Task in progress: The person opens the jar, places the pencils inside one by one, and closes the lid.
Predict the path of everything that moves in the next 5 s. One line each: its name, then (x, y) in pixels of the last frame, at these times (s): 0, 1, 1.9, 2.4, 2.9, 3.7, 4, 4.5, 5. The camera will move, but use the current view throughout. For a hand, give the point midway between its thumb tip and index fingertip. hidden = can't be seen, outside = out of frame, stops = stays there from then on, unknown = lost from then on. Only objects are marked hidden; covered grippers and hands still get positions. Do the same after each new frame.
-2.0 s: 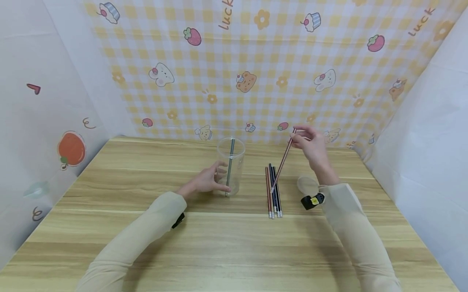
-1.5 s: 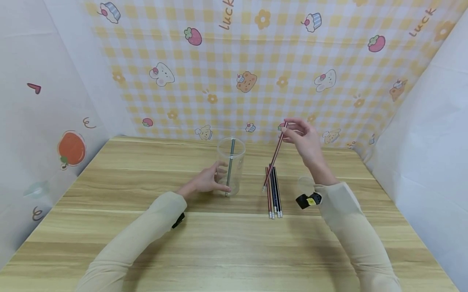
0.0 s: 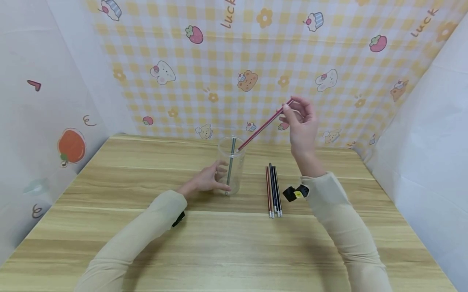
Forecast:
red striped pencil: (264, 127) (239, 160) (235, 165) stops
right hand: (286, 100) (239, 132) (233, 140) (246, 133) (263, 137) (274, 157) (275, 163) (277, 169) (276, 171)

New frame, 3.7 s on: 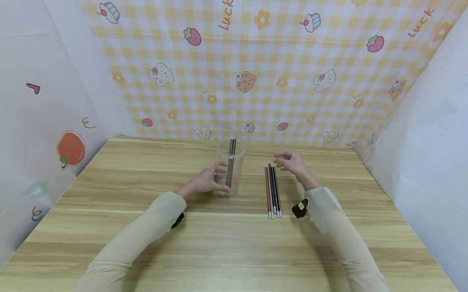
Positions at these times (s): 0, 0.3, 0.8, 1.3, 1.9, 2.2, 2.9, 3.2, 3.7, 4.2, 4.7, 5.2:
black striped pencil: (277, 191) (277, 191) (277, 191) (278, 192) (277, 192) (281, 193) (283, 191) (284, 190) (285, 189) (285, 186) (280, 183) (274, 177)
right hand: (273, 158) (274, 164) (276, 170) (275, 171) (273, 173) (273, 175) (278, 166) (280, 165) (283, 162) (283, 156) (281, 153) (275, 145)

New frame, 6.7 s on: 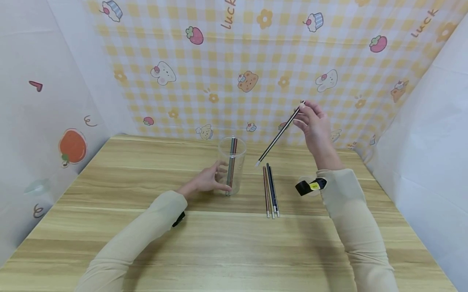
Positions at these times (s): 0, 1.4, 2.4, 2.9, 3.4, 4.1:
black striped pencil: (279, 134) (242, 146) (230, 159) (228, 164) stops
right hand: (299, 102) (253, 121) (235, 129) (228, 136) (228, 136) (245, 127)

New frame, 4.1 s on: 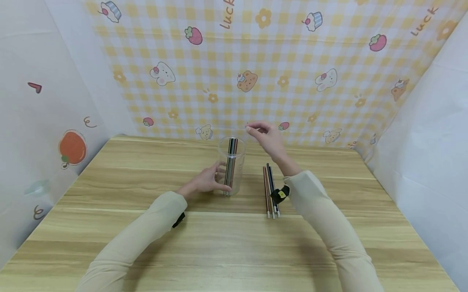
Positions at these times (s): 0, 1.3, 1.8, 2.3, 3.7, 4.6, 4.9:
black striped pencil: (274, 191) (274, 191) (274, 191) (274, 191) (273, 192) (277, 183) (279, 179)
right hand: (244, 127) (268, 158) (270, 165) (270, 168) (265, 170) (275, 158) (279, 152)

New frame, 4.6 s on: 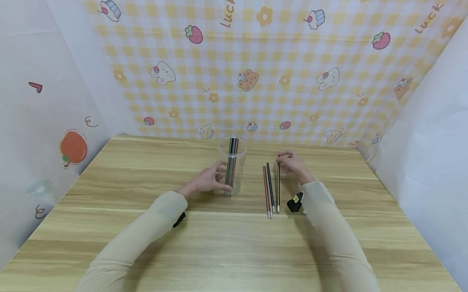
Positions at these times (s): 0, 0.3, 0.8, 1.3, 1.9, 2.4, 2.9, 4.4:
black striped pencil: (278, 183) (280, 179) (279, 165) (276, 150) (273, 133) (263, 123) (244, 139) (227, 164)
right hand: (276, 157) (280, 152) (282, 136) (286, 119) (292, 103) (288, 97) (262, 110) (226, 135)

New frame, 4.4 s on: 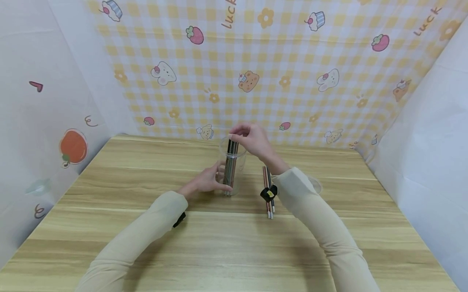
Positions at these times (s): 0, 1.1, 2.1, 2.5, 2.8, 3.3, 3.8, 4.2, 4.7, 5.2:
right hand: (227, 135) (229, 132) (231, 134) (242, 127) (252, 131) (263, 149) (268, 160) (269, 162) (267, 165) (266, 166)

